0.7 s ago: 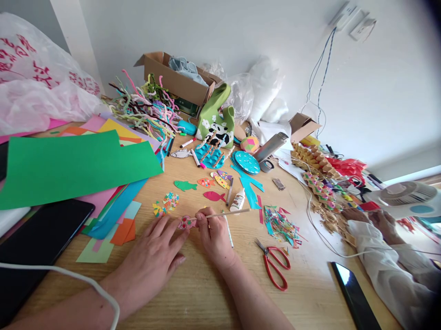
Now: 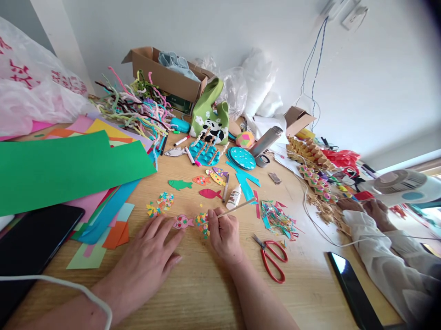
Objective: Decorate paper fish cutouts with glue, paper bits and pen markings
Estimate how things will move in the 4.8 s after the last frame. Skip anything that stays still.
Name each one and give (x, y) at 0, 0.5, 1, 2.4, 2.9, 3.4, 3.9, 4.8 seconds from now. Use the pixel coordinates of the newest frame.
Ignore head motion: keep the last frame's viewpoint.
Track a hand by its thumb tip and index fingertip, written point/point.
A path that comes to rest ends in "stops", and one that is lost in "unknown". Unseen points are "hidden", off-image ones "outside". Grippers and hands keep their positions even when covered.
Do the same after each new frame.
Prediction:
thin wooden stick: (231, 210) (230, 210) (226, 209) (237, 209) (235, 211) (207, 203) (206, 204) (208, 198)
right hand: (210, 212)/(211, 230) (210, 212)/(209, 227) (207, 210)/(208, 228) (219, 208)/(214, 222) (214, 210)/(208, 225) (186, 208)/(185, 223) (187, 208)/(186, 223) (190, 202)/(189, 216)

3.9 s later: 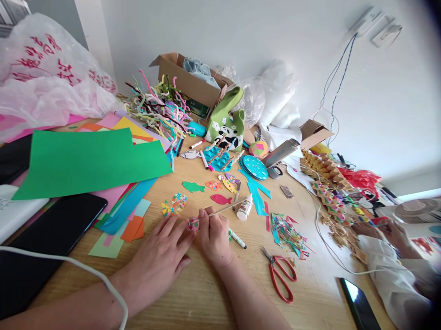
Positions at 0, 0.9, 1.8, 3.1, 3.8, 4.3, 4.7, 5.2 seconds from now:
thin wooden stick: (221, 210) (222, 205) (222, 205) (220, 204) (255, 204) (265, 217) (269, 217) (273, 227)
left hand: (188, 254)/(197, 231) (189, 256)/(196, 231) (189, 254)/(196, 231) (185, 249)/(191, 229) (187, 249)/(191, 228) (191, 250)/(193, 227) (192, 246)/(196, 225) (192, 246)/(195, 223)
right hand: (202, 211)/(200, 226) (205, 206)/(202, 220) (205, 207)/(202, 220) (205, 205)/(203, 219) (233, 199)/(222, 212) (250, 210)/(237, 222) (251, 212)/(238, 225) (249, 214)/(238, 214)

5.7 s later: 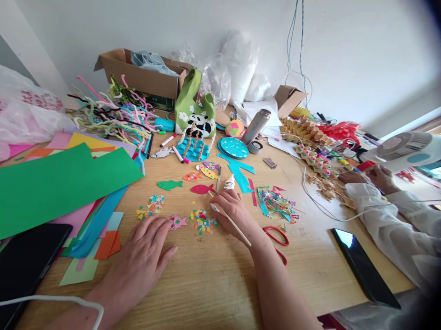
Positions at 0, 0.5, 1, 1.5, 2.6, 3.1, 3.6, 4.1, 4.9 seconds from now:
thin wooden stick: (229, 218) (239, 209) (233, 210) (234, 209) (219, 179) (209, 181) (214, 180) (207, 183) (204, 193)
right hand: (212, 210)/(209, 205) (215, 207)/(220, 225) (212, 213)/(221, 230) (213, 210)/(220, 228) (200, 188)/(199, 197) (195, 191)/(193, 197) (199, 189)/(197, 196) (195, 191)/(192, 197) (194, 197)/(191, 203)

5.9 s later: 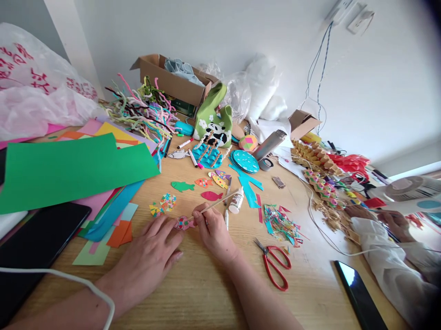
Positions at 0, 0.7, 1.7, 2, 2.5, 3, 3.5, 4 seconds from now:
thin wooden stick: (214, 204) (213, 204) (229, 195) (232, 199) (212, 207) stops
right hand: (194, 211)/(194, 223) (194, 211)/(192, 222) (211, 200)/(205, 203) (211, 203)/(208, 214) (193, 213)/(191, 223) stops

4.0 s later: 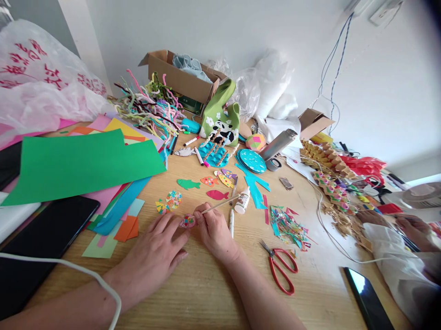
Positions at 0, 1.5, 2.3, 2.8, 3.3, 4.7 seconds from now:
thin wooden stick: (217, 206) (217, 202) (224, 200) (263, 200) (255, 195) (258, 198)
left hand: (181, 249)/(190, 232) (187, 238)/(191, 225) (187, 238)/(188, 226) (190, 244)/(188, 226) (189, 243)/(191, 225) (187, 239)/(191, 219)
right hand: (197, 212)/(195, 222) (200, 207)/(199, 217) (205, 204)/(203, 214) (236, 195)/(228, 204) (232, 197)/(229, 210) (234, 197)/(230, 210)

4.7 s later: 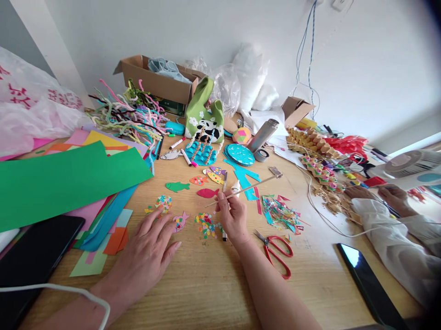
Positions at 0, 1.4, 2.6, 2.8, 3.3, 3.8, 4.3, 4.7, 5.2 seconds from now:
thin wooden stick: (243, 191) (242, 194) (241, 193) (237, 194) (235, 196) (233, 198) (233, 197) (213, 199) (204, 201)
left hand: (179, 242)/(182, 221) (180, 249)/(184, 237) (179, 252)/(185, 233) stops
right hand: (220, 193)/(218, 207) (222, 197)/(220, 210) (225, 197)/(230, 213) (221, 200)/(226, 216) (219, 202)/(223, 217) (217, 204)/(222, 218) (218, 201)/(221, 217) (197, 205)/(195, 219) (186, 210)/(187, 222)

